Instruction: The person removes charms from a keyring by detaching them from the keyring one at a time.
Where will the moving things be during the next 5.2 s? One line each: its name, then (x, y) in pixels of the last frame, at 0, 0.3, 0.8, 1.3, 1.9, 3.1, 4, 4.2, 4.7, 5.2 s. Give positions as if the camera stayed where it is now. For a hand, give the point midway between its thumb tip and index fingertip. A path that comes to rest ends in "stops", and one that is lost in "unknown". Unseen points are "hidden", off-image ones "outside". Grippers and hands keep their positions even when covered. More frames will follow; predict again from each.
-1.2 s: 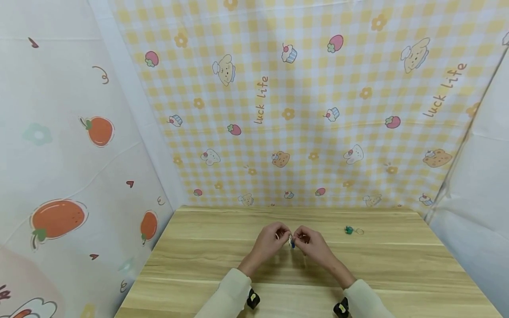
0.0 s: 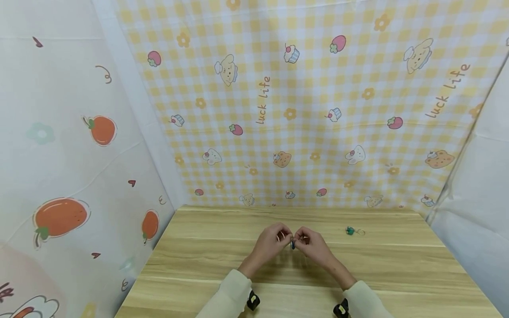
blue charm with clasp: (293, 245) (293, 244) (295, 241) (300, 242) (314, 240) (343, 239) (354, 240) stops
metal keyring with key: (290, 239) (289, 239) (286, 239) (285, 238) (284, 238) (282, 236) (282, 236) (281, 236) (277, 236) (272, 238)
left hand: (289, 238) (288, 238) (284, 235) (285, 235) (283, 233) (280, 232) (280, 232) (280, 232) (277, 231) (267, 232)
right hand: (291, 243) (291, 243) (293, 243) (302, 239) (317, 235) (347, 235) (366, 237) (369, 239) stops

